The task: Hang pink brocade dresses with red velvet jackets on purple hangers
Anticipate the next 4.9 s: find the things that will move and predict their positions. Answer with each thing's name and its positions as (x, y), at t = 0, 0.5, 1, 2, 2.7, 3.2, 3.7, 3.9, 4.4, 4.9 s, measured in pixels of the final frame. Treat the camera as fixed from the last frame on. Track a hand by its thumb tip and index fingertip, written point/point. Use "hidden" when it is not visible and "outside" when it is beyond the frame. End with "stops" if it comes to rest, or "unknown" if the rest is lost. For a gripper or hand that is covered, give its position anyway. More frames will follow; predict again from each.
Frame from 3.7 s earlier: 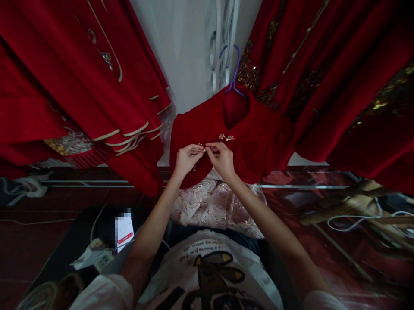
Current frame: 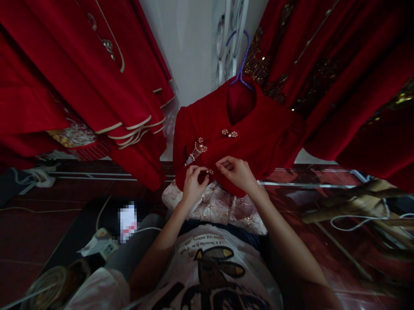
red velvet jacket: (234, 139) (234, 140) (235, 141) (240, 141) (239, 148) (238, 106) (238, 107) (244, 117) (189, 163) (189, 163)
pink brocade dress: (216, 207) (216, 207) (216, 207) (216, 207) (216, 207) (216, 207) (216, 207) (225, 183) (226, 183) (223, 188)
left hand: (206, 175)/(208, 170) (207, 174)/(206, 172) (204, 165)/(202, 161) (221, 142)/(223, 136) (233, 135)/(233, 133) (211, 119)/(209, 124) (201, 113)/(196, 115) unknown
right hand: (220, 167)/(217, 167) (212, 174)/(211, 171) (213, 176)/(215, 174) (229, 181)/(227, 178) (239, 139)/(236, 134) (255, 121)/(273, 115) (282, 109)/(295, 118) (292, 111)/(296, 122) (314, 111)/(307, 112) (287, 150)/(284, 150)

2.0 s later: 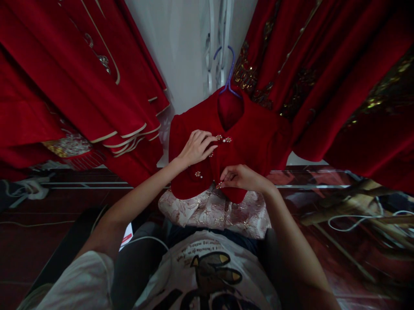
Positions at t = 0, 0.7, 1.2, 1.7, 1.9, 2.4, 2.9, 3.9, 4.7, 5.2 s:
red velvet jacket: (229, 146) (224, 153) (222, 115) (223, 115) (226, 125) (177, 169) stops
pink brocade dress: (215, 213) (215, 213) (215, 213) (215, 213) (218, 185) (217, 185) (217, 190) (217, 188) (216, 189) (215, 185)
left hand: (214, 147)/(215, 141) (225, 140)/(225, 138) (203, 126)/(202, 130) (194, 120)/(190, 122) unknown
right hand: (222, 185)/(221, 182) (228, 144)/(227, 139) (244, 126)/(261, 120) (269, 115)/(282, 123) (277, 116)/(282, 126) (298, 116)/(292, 117) (276, 153)/(274, 152) (301, 137)/(298, 136) (271, 111)/(267, 113) (274, 109)/(273, 112)

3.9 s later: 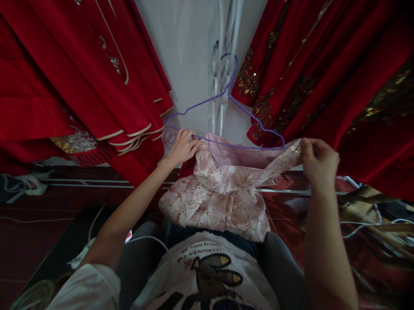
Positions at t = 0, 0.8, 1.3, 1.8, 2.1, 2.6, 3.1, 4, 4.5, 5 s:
red velvet jacket: (186, 168) (186, 168) (186, 168) (186, 168) (186, 168) (186, 163) (188, 159) (202, 138) (193, 142) (192, 140)
pink brocade dress: (219, 189) (219, 190) (218, 185) (219, 186) (219, 182) (220, 182) (220, 182) (225, 182) (214, 203) (214, 203)
left hand: (200, 145)/(199, 145) (201, 143)/(204, 145) (168, 136)/(170, 141) (168, 131)/(171, 136) (185, 113)/(185, 119) (184, 173)/(183, 169) unknown
right hand: (303, 142)/(300, 141) (274, 116)/(270, 117) (277, 114)/(275, 117) (277, 114)/(276, 118) (275, 116)/(274, 121) (270, 117)/(271, 124) (270, 116)/(271, 123) (265, 119)/(272, 128) (231, 113)/(232, 118) (228, 114)/(230, 120)

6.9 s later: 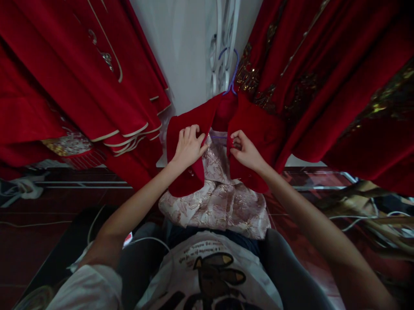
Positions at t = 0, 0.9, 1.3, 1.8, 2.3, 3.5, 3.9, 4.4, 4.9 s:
red velvet jacket: (236, 133) (226, 137) (225, 139) (226, 139) (227, 140) (228, 142) (227, 142) (227, 144) (229, 140)
left hand: (207, 142)/(206, 137) (215, 146)/(215, 145) (217, 148)/(219, 146) (221, 148)/(220, 148) (223, 147)/(222, 149) (214, 154)/(222, 153) (210, 164)/(212, 159) (202, 157)/(193, 149) (198, 155)/(194, 149)
right hand: (232, 151)/(231, 141) (223, 149)/(225, 142) (225, 146)/(225, 142) (225, 146)/(224, 138) (225, 146)/(225, 136) (239, 158)/(233, 150) (216, 172)/(216, 162) (220, 173)/(224, 167) (197, 153)/(200, 150)

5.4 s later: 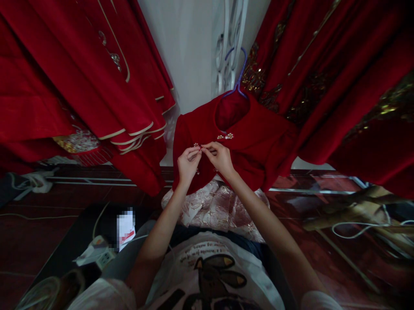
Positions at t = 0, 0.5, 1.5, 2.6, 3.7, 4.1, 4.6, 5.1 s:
left hand: (202, 153)/(199, 149) (199, 156)/(197, 150) (203, 175)/(200, 174) (206, 179)/(204, 174) (206, 177)/(205, 172) (206, 176)/(205, 175) (199, 154)/(201, 148) (206, 152)/(209, 151)
right hand: (204, 149)/(202, 148) (209, 152)/(205, 149) (222, 185)/(223, 176) (210, 174)/(208, 171) (216, 174)/(212, 171) (212, 175)/(210, 173) (213, 179)/(213, 177) (217, 181)/(215, 179)

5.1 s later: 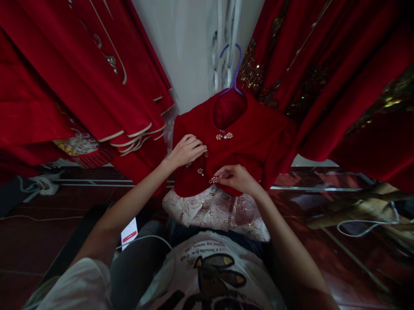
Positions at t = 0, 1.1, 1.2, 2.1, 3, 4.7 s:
red velvet jacket: (230, 143) (229, 148) (228, 150) (233, 115) (287, 162) (287, 162)
pink brocade dress: (217, 212) (217, 212) (217, 212) (217, 212) (220, 187) (222, 192)
left hand: (204, 152)/(207, 150) (226, 139)/(227, 139) (227, 138)/(226, 137) unknown
right hand: (215, 181)/(214, 178) (231, 181)/(224, 178) (233, 148)/(229, 136) (267, 126)/(286, 113) (278, 115)/(281, 124) (317, 139)/(314, 135)

